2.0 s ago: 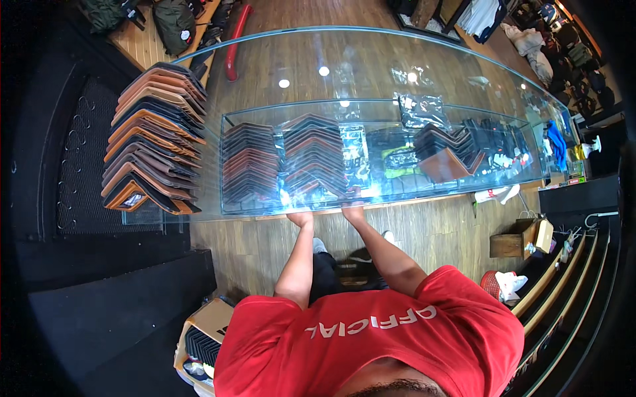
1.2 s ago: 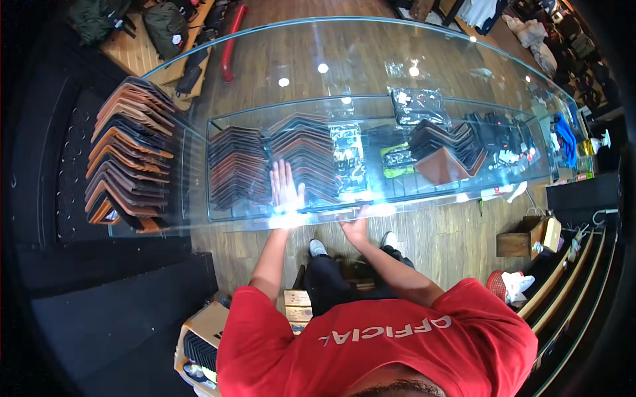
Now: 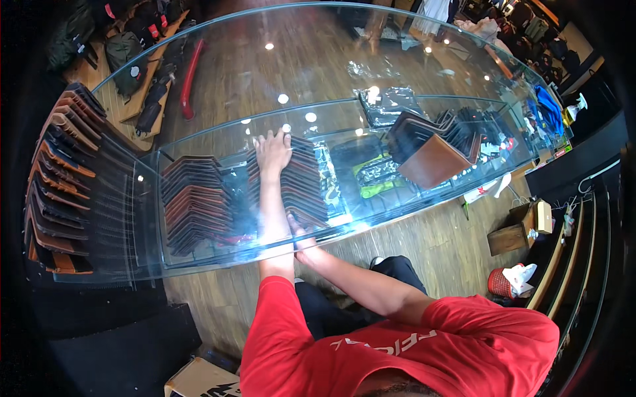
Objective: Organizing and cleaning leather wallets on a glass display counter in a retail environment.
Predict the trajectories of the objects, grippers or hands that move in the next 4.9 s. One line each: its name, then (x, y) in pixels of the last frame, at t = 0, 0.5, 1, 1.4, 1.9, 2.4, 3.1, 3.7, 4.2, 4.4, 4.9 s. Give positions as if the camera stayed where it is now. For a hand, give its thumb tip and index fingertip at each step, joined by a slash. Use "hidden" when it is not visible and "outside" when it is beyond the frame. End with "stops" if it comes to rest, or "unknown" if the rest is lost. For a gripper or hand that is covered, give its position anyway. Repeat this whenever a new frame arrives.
row of nested leather wallets: (296, 183) (308, 177) (300, 177) (297, 177) (289, 183) (299, 176) stops
left hand: (288, 136)/(281, 132) (302, 133)/(292, 121) (270, 147)/(263, 137) (252, 210)/(247, 199) (285, 237)/(274, 230) (287, 245)/(270, 229) (275, 220)/(264, 206) (255, 283)/(256, 274) (76, 259)/(34, 242) (99, 225)/(44, 203) (74, 229)/(44, 213)
right hand: (289, 214)/(284, 213) (306, 211)/(306, 209) (313, 225)/(309, 224) (325, 219)/(321, 221) (347, 231)/(356, 216) (340, 222)/(344, 204) (343, 220)/(344, 197) (381, 245)/(385, 258) (349, 277)/(324, 267) (291, 262)/(260, 240) (341, 126)/(314, 119)

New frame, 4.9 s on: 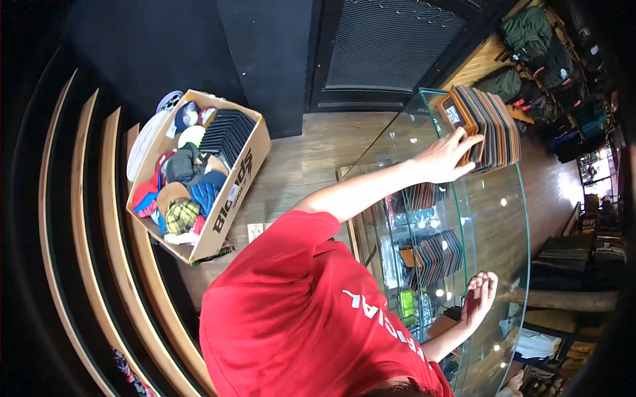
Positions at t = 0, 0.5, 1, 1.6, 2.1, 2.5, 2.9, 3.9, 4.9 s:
black wallet with tan stripe: (454, 115) (456, 121) (422, 82) (424, 97) (497, 311) (518, 289) (491, 263) (396, 297) hidden
blue cleaning cloth: outside outside outside outside outside (501, 370) (529, 313) (421, 281) (379, 340)
left hand: (472, 169)/(480, 138) (461, 150)/(469, 130) (424, 97)/(410, 82) (455, 138)/(432, 109) (522, 316)/(543, 289) (529, 286)/(547, 268) (489, 255)/(488, 221) (388, 317)/(392, 266) (368, 346)/(382, 316)
right hand: (487, 284)/(488, 275) (475, 392)/(483, 394) outside outside outside (512, 376)/(514, 364) (544, 318)/(548, 302) (427, 284)/(419, 263) (385, 356)/(382, 351)

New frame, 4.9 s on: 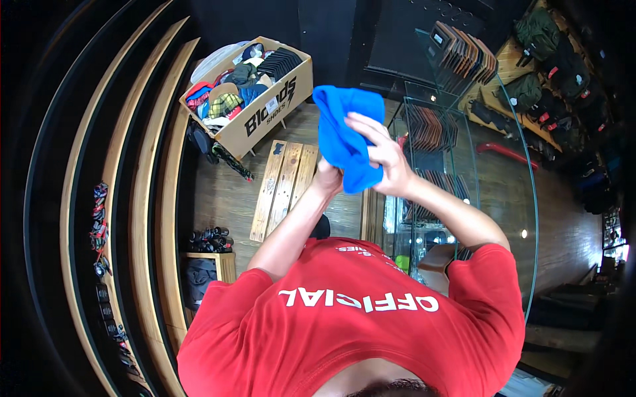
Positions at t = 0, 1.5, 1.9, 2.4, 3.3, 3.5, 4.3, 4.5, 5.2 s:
black wallet with tan stripe: hidden (348, 132) (334, 105) (338, 125) (327, 96) (332, 111) (342, 116) (343, 121) (329, 124)
blue cleaning cloth: (348, 134) (370, 111) (345, 140) (379, 119) (387, 113) (379, 118) (391, 110) (381, 113) (354, 129)
left hand: (337, 152)/(358, 128) (329, 142)/(344, 101) (327, 124)/(337, 86) (329, 131)/(317, 102) (298, 88)/(323, 66) (313, 105)/(330, 82) (328, 113)/(335, 96) (337, 115)/(316, 101) (306, 116)/(316, 103)
right hand: (353, 166)/(350, 153) (369, 137)/(369, 120) (354, 153)/(353, 139) (380, 116)/(373, 100) (388, 118)/(389, 99) (375, 132)/(379, 104) (396, 113)/(394, 90) (382, 118)/(380, 92) (350, 127)/(346, 104)

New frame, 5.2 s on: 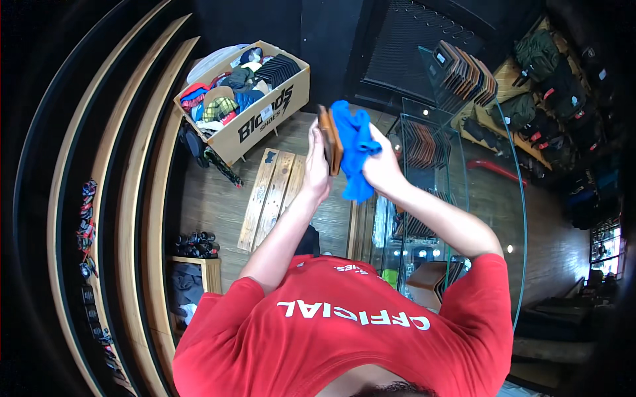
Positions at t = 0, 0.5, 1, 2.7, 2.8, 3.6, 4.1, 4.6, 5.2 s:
black wallet with tan stripe: (330, 140) (256, 142) (281, 153) (291, 125) (290, 121) (292, 134) (293, 141) (308, 148) (325, 157)
blue cleaning cloth: (355, 147) (283, 148) (314, 125) (319, 153) (316, 159) (306, 159) (332, 155) (322, 161) (348, 155)
left hand: (307, 130)/(317, 117) (242, 129)/(256, 109) (273, 159)/(269, 115) (289, 136)/(297, 112) (282, 133)/(294, 110) (269, 120)/(297, 124) (276, 123)/(302, 122) (318, 185)/(297, 115) (322, 160)/(308, 135)
right hand: (352, 145)/(349, 121) (286, 151)/(280, 133) (311, 133)/(309, 123) (312, 161)/(318, 139) (312, 163)/(318, 140) (309, 170)/(311, 151) (334, 165)/(334, 152) (325, 183)/(320, 156) (349, 164)/(350, 144)

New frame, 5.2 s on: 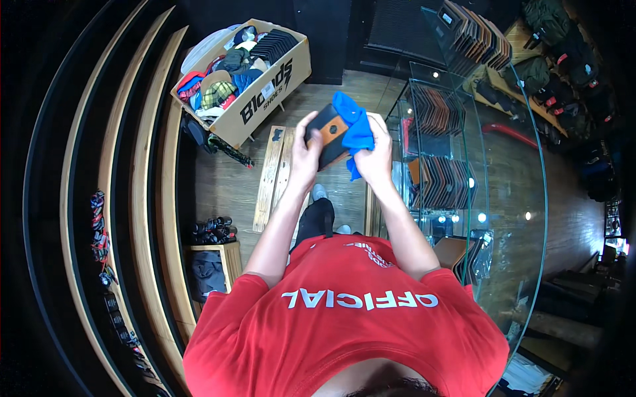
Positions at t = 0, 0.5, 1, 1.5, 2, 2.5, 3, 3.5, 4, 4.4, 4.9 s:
black wallet with tan stripe: (329, 134) (311, 137) (289, 110) (280, 115) (286, 125) (295, 97) (301, 139) (333, 154) (298, 105) (338, 142) (315, 175)
blue cleaning cloth: (354, 130) (355, 123) (316, 126) (322, 142) (332, 139) (296, 137) (367, 132) (363, 105) (373, 153) (360, 156) (338, 166)
left hand: (326, 138)/(308, 112) (290, 146)/(303, 107) (286, 127)/(299, 96) (261, 121)/(273, 81) (256, 135)/(282, 85) (276, 121)/(311, 97) (278, 119)/(305, 107) (325, 118)/(333, 108) (270, 86)/(275, 77) (326, 161)/(330, 128) (327, 192)/(312, 146)
right hand: (356, 140)/(354, 118) (362, 137)/(360, 114) (322, 149)/(317, 131) (323, 162)/(313, 147) (331, 147)/(331, 129) (301, 142)/(298, 128) (364, 130)/(362, 118) (362, 108)/(373, 95) (375, 143)/(371, 134) (364, 140)/(349, 132) (325, 168)/(331, 150)

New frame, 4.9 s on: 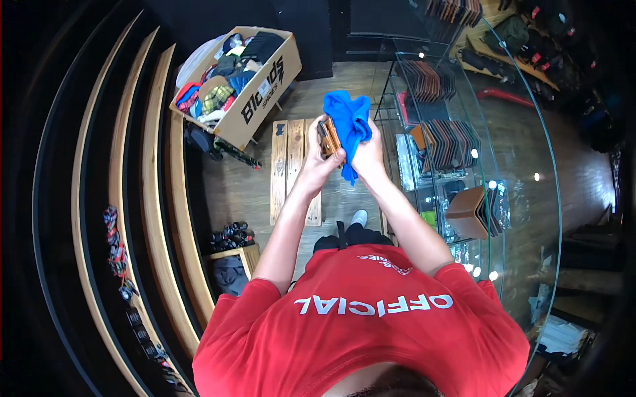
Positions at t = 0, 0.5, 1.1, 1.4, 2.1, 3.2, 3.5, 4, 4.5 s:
black wallet with tan stripe: (328, 138) (220, 225) (286, 266) (355, 216) (415, 147) (530, 97) (544, 109) (545, 121) (543, 115)
blue cleaning cloth: (349, 127) (262, 233) (332, 214) (383, 210) (435, 194) (501, 169) (513, 174) (514, 181) (488, 301)
left hand: (343, 148)/(321, 115) (229, 215)/(243, 203) (285, 270)/(295, 200) (345, 196)/(348, 175) (374, 146)/(409, 121) (485, 130)/(530, 115) (503, 124)/(541, 118) (522, 116)/(540, 123) (489, 48)/(504, 34)
right hand: (337, 130)/(339, 114) (265, 237)/(262, 222) (328, 218)/(326, 201) (379, 204)/(389, 184) (435, 188)/(450, 158) (510, 165)/(523, 168) (529, 173)/(542, 180) (529, 183)/(544, 191) (492, 319)/(498, 308)

